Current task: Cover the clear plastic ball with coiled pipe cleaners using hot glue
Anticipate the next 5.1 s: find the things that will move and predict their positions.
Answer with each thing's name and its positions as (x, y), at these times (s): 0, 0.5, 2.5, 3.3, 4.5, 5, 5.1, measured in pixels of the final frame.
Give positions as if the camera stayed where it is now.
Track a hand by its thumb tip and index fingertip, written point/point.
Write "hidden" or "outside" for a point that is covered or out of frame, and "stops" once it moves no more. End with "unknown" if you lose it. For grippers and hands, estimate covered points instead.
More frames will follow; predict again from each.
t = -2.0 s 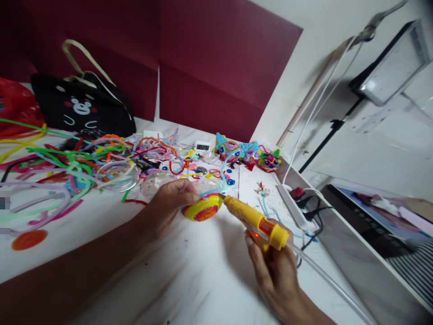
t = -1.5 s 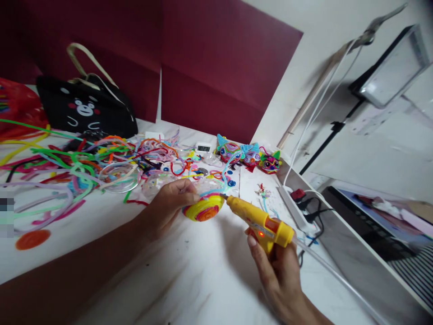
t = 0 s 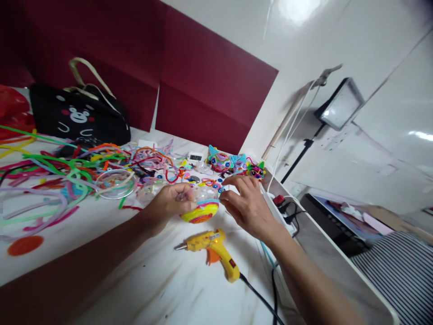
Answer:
clear plastic ball with yellow and red coils: (200, 204) (200, 205) (204, 208) (206, 219) (204, 222) (202, 223) (201, 224)
light blue pipe cleaner: (219, 190) (224, 182) (221, 204) (213, 212) (209, 216) hidden hidden
left hand: (196, 205)/(189, 204) (197, 205)/(187, 204) (197, 207)/(192, 201) (210, 216)/(200, 213) (208, 221)/(196, 217) stops
right hand: (222, 199)/(221, 199) (224, 200)/(218, 195) (220, 206)/(216, 199) (213, 218)/(218, 209) (206, 221)/(217, 216) (207, 221)/(216, 217) (206, 224)/(215, 218)

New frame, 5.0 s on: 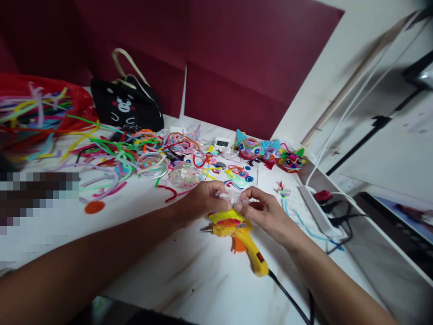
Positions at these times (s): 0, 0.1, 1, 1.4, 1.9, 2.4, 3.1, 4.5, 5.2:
clear plastic ball with yellow and red coils: (227, 209) (226, 210) (227, 207) (229, 208) (229, 212) (232, 211) (249, 190) (251, 193) (248, 205)
light blue pipe cleaner: hidden hidden hidden hidden hidden hidden (264, 185) (267, 191) (257, 198)
left hand: (232, 207)/(221, 202) (232, 208)/(222, 203) (232, 209)/(220, 203) (232, 207)/(217, 201) (234, 214)/(222, 205) (234, 214)/(220, 204) (254, 188)/(239, 183) (249, 186)/(238, 181) (254, 199)/(247, 201)
right hand: (233, 208)/(242, 205) (232, 211)/(241, 206) (233, 209)/(241, 205) (233, 209)/(244, 205) (231, 212)/(243, 212) (233, 211)/(243, 209) (256, 191)/(262, 187) (269, 193)/(266, 187) (256, 207)/(259, 196)

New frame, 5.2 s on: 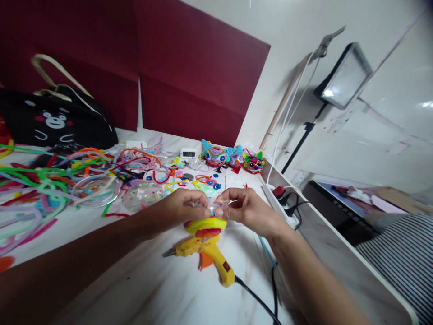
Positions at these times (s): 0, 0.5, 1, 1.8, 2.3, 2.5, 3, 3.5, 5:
clear plastic ball with yellow and red coils: (206, 220) (204, 215) (201, 214) (196, 201) (193, 192) (194, 193) (194, 193) (183, 200) (182, 217)
yellow hot glue gun: (206, 250) (206, 250) (206, 250) (206, 250) (206, 250) (206, 250) (207, 248) (206, 248) (243, 229)
light blue pipe cleaner: (214, 211) (216, 206) (225, 203) (229, 180) (223, 164) (221, 160) (225, 151) (206, 160) (212, 186)
left hand: (211, 212)/(206, 215) (209, 209)/(202, 212) (207, 207)/(200, 209) (202, 195)/(194, 199) (192, 184)/(187, 187) (191, 182)/(184, 187) (191, 183)/(183, 184) (177, 190)/(174, 186) (181, 209)/(170, 213)
right hand: (209, 222)/(217, 208) (209, 213)/(215, 195) (216, 205)/(214, 208) (232, 209)/(223, 209) (243, 292)/(232, 275) (238, 290)/(230, 268) (219, 290)/(218, 254) (213, 272)/(215, 262) (230, 246)/(235, 228)

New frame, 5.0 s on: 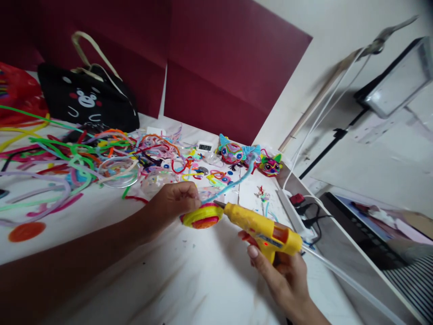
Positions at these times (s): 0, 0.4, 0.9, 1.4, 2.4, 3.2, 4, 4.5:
yellow hot glue gun: (265, 234) (260, 236) (254, 240) (257, 242) (261, 237) (265, 238) (257, 245) (262, 243)
light blue pipe cleaner: (236, 183) (237, 186) (237, 190) (238, 190) (237, 186) (234, 186) (237, 195) (237, 191)
right hand: (249, 250)/(255, 232) (250, 255)/(257, 232) (248, 259)/(250, 241) (250, 261)/(252, 240) (255, 255)/(256, 239) (255, 256)/(258, 237) (251, 263)/(255, 244) (254, 262)/(260, 240)

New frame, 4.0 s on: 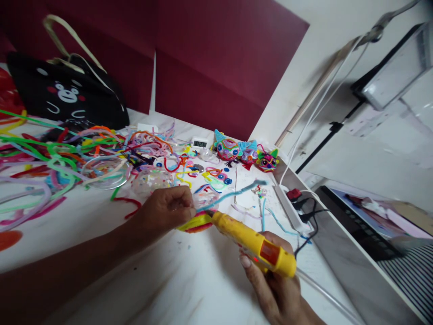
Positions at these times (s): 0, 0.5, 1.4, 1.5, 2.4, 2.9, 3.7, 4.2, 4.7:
clear plastic ball with yellow and red coils: (196, 216) (196, 214) (195, 210) (194, 209) (194, 207) (194, 210) (187, 192) (187, 200) (193, 199)
yellow hot glue gun: (254, 245) (259, 243) (264, 240) (265, 240) (266, 239) (265, 240) (234, 236) (227, 244) (228, 245)
light blue pipe cleaner: (233, 194) (232, 189) (228, 182) (226, 181) (223, 173) (226, 180) (211, 160) (221, 180) (213, 196)
left hand: (194, 211)/(183, 213) (194, 209)/(180, 209) (190, 204)/(179, 205) (191, 203)/(178, 204) (185, 199)/(176, 201) (188, 203)/(178, 204) (178, 184)/(172, 188) (183, 196)/(176, 201) (186, 204)/(179, 207)
right hand: (248, 263)/(252, 244) (251, 263)/(257, 240) (256, 255)/(254, 241) (256, 256)/(256, 241) (256, 252)/(258, 236) (255, 257)/(258, 241) (227, 258)/(231, 252) (237, 238)/(232, 237) (215, 199)/(215, 198)

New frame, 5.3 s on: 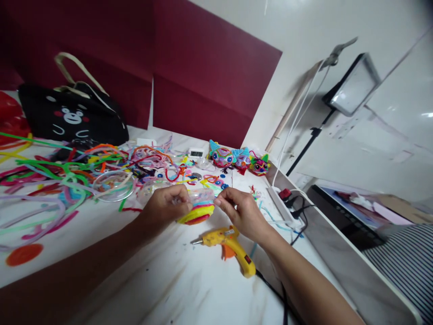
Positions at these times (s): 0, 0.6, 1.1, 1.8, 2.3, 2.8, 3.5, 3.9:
clear plastic ball with yellow and red coils: (197, 207) (197, 206) (197, 206) (205, 210) (202, 221) (205, 222) (203, 217) (204, 213)
light blue pipe cleaner: (215, 201) (216, 202) (216, 201) (221, 207) (215, 217) (221, 216) (229, 207) (229, 205)
left hand: (191, 205)/(180, 208) (189, 203)/(179, 204) (185, 200)/(178, 201) (193, 205)/(194, 199) (204, 223)/(199, 219) (209, 221)/(203, 220) (207, 214)/(200, 212) (206, 212)/(199, 209)
right hand: (215, 200)/(219, 208) (212, 203)/(221, 206) (216, 200)/(218, 194) (219, 203)/(223, 204) (203, 221)/(214, 218) (206, 222)/(214, 211) (211, 209)/(220, 213) (210, 207)/(221, 210)

